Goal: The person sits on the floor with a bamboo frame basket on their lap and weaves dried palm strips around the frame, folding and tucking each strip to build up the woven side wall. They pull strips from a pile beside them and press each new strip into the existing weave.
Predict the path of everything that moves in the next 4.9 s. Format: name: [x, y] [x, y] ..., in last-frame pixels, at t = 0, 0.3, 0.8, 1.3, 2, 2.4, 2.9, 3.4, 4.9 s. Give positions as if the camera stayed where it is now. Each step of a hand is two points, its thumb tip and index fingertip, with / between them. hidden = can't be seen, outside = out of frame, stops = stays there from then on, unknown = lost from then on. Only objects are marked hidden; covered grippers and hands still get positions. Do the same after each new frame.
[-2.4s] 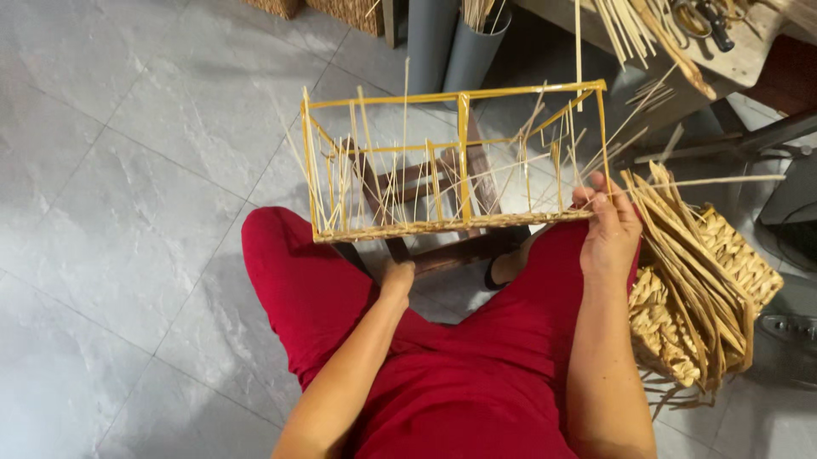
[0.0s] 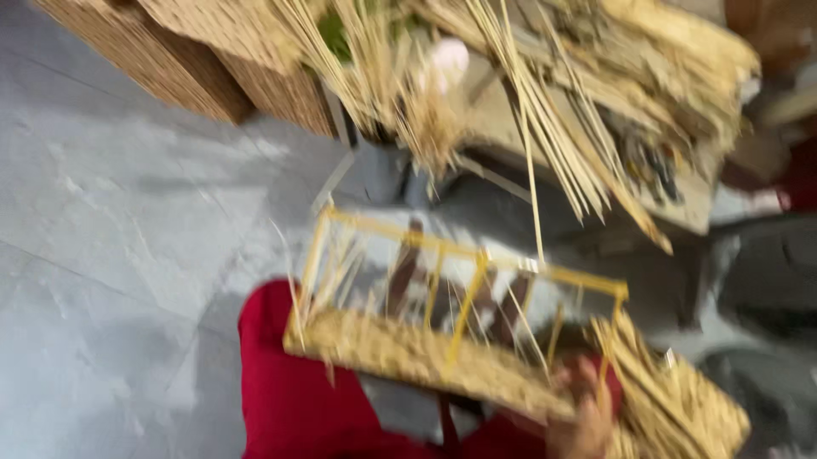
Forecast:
yellow basket frame with woven base: [457, 319] [445, 312] [437, 347] [447, 372] stops
dried palm strip: hidden hidden hidden hidden hidden hidden [721, 428] hidden outside
left hand: [276, 448]/[274, 450] [234, 384]/[234, 378] [267, 348]/[287, 318] [266, 427]/[232, 387] outside outside outside outside outside
right hand: [593, 394]/[594, 357] [579, 399]/[598, 368] [578, 404]/[597, 370] [607, 441]/[618, 412] outside [664, 422]/[677, 413] [737, 446]/[747, 437] unknown

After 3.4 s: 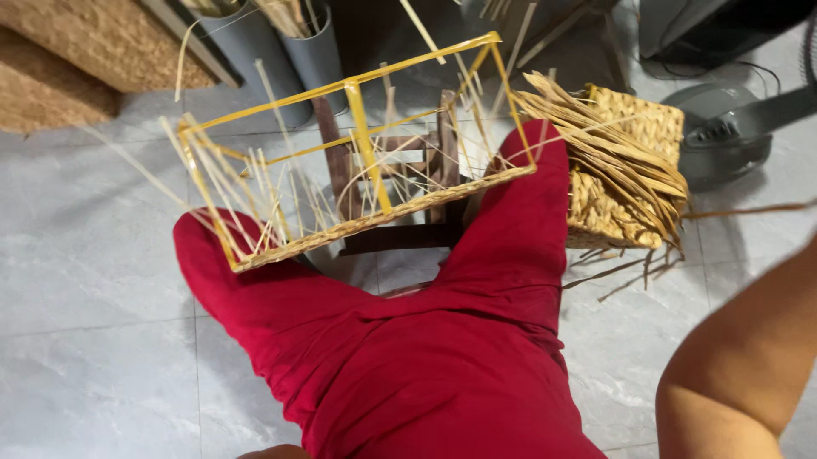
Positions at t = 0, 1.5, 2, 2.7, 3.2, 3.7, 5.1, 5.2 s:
yellow basket frame with woven base: [368, 153] [368, 153] [368, 153] [368, 153] [368, 153] [368, 153] [364, 143] [353, 144]
dried palm strip: hidden [499, 275] [419, 293] [443, 306] [447, 279] [373, 310] [393, 252] [393, 248]
left hand: [414, 454]/[405, 397] [387, 299]/[396, 295] [381, 327]/[361, 282] [441, 325]/[417, 326] [401, 321]/[406, 308] [336, 324]/[335, 320] [263, 246]/[276, 228] [246, 247]/[263, 224]

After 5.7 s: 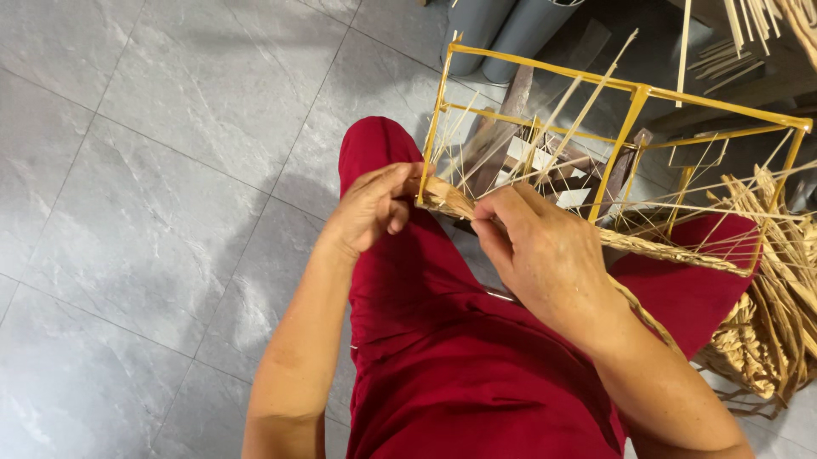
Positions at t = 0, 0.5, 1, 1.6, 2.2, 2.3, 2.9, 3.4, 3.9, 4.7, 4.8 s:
dried palm strip: [620, 291] [454, 209] [457, 216] [492, 247] [497, 250] [509, 260] [443, 214] [485, 249] [499, 264] [553, 202] [555, 211]
left hand: [411, 174]/[429, 174] [363, 170]/[369, 162] [379, 187]/[384, 179] [451, 233]/[460, 207] [434, 217]/[436, 196] [429, 213]/[429, 197] [411, 186]/[410, 180] [437, 209]/[450, 193] [428, 182]/[433, 172] [437, 196]/[438, 185] [435, 199]/[437, 189]
right hand: [477, 224]/[488, 214] [472, 224]/[482, 207] [479, 244]/[488, 224] [497, 272]/[512, 237] [522, 244]/[516, 230] [541, 248]/[523, 230] [455, 225]/[439, 207] [510, 234]/[512, 219] [511, 273]/[520, 258] [483, 239]/[477, 202] [481, 224]/[477, 180]

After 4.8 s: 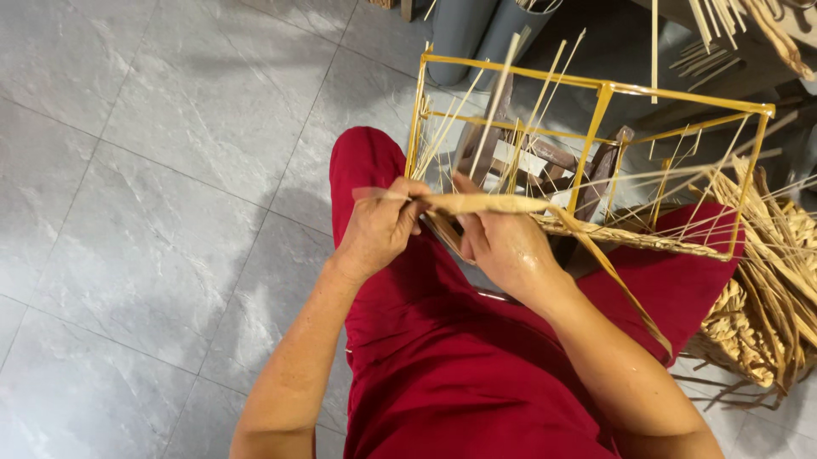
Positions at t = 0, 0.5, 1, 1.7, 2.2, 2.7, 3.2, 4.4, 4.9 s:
yellow basket frame with woven base: [585, 156] [585, 157] [584, 157] [585, 160] [585, 159] [586, 159] [588, 159] [555, 169] [552, 166]
dried palm strip: [536, 205] [531, 222] [515, 237] [503, 233] [489, 239] [474, 233] [483, 238] [538, 294] [553, 311]
left hand: [421, 201]/[423, 191] [421, 190]/[426, 184] [448, 199]/[457, 190] [438, 185]/[431, 176] [442, 189]/[437, 180] [440, 195]/[445, 192] [466, 202]/[464, 202] [441, 206]/[440, 187] [442, 204]/[436, 186]
right hand: [467, 222]/[460, 180] [506, 196]/[492, 202] [524, 219]/[531, 196] [512, 242]/[530, 239] [478, 259]/[484, 239] [488, 235]/[477, 197] [486, 217]/[496, 196] [588, 332]/[580, 327] [798, 235]/[805, 228]

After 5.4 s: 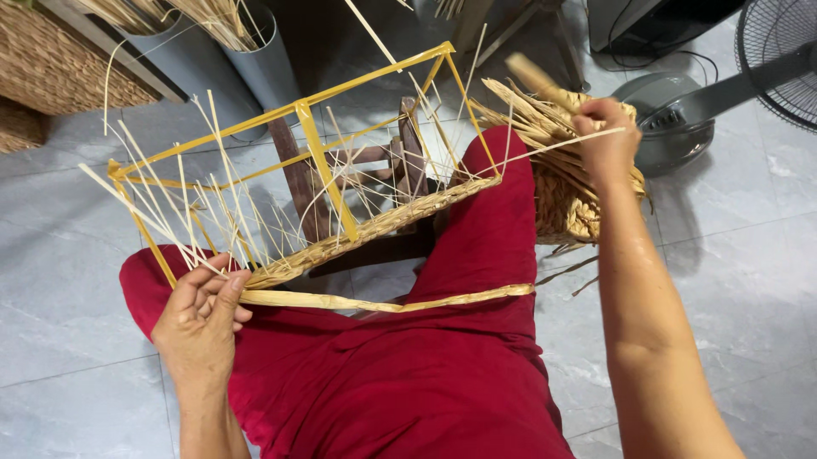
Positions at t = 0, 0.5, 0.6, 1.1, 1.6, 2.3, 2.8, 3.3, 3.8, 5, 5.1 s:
dried palm strip: [383, 306] [379, 304] [235, 308] [235, 308] [235, 308] [235, 308] [235, 308] [225, 308] [247, 323] [337, 250] [356, 244]
dried palm strip: [555, 92] [699, 185] [666, 219] [457, 237] [447, 232] [388, 225] [387, 230] [389, 232] [391, 233] [435, 263] [435, 262]
left hand: [239, 279]/[223, 259] [221, 313]/[202, 308] [302, 321]/[286, 311] [337, 294]/[335, 271] [256, 299]/[245, 291] [251, 283]/[231, 278] [257, 299]/[246, 296] [254, 287]/[244, 283] [247, 270]/[237, 265] [271, 259]/[273, 255] [274, 258]/[274, 258]
right hand: [573, 105]/[581, 95] [697, 162]/[720, 145] [622, 231]/[633, 213] [378, 299]/[368, 262] [325, 283]/[321, 276] [274, 267]/[274, 256] [262, 280]/[256, 263] [253, 275]/[257, 262] [314, 311]/[301, 301] [329, 257]/[309, 258] [324, 259]/[301, 250]

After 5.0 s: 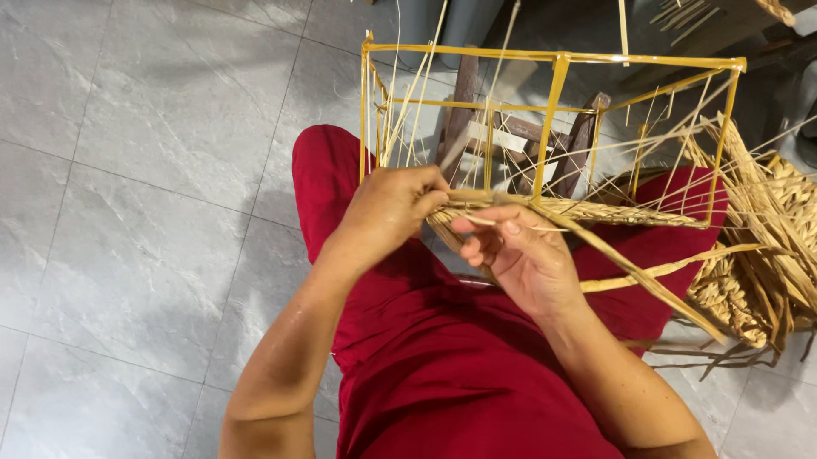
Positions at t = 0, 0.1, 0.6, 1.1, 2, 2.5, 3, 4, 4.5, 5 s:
dried palm strip: [568, 227] [600, 233] [563, 228] [600, 250] [610, 243] [577, 213] [577, 202] [645, 283] [536, 219] [532, 219]
dried palm strip: [613, 282] [613, 281] [512, 285] [619, 276] [699, 242] [723, 239] [587, 245] [531, 302] [524, 305] [520, 298]
left hand: [443, 196]/[443, 193] [446, 196]/[443, 195] [449, 201]/[453, 198] [444, 212]/[430, 183] [454, 196]/[454, 189] [453, 208]/[447, 194] [455, 203]/[456, 191] [466, 199]/[462, 199] [475, 210]/[479, 202] [470, 214]/[456, 191]
right hand: [509, 222]/[487, 213] [510, 223]/[489, 203] [518, 224]/[527, 211] [486, 253]/[507, 232] [478, 216]/[479, 195] [486, 212]/[480, 188] [493, 192]/[488, 185] [547, 252]/[541, 221] [536, 227]/[554, 219] [541, 238]/[560, 227]

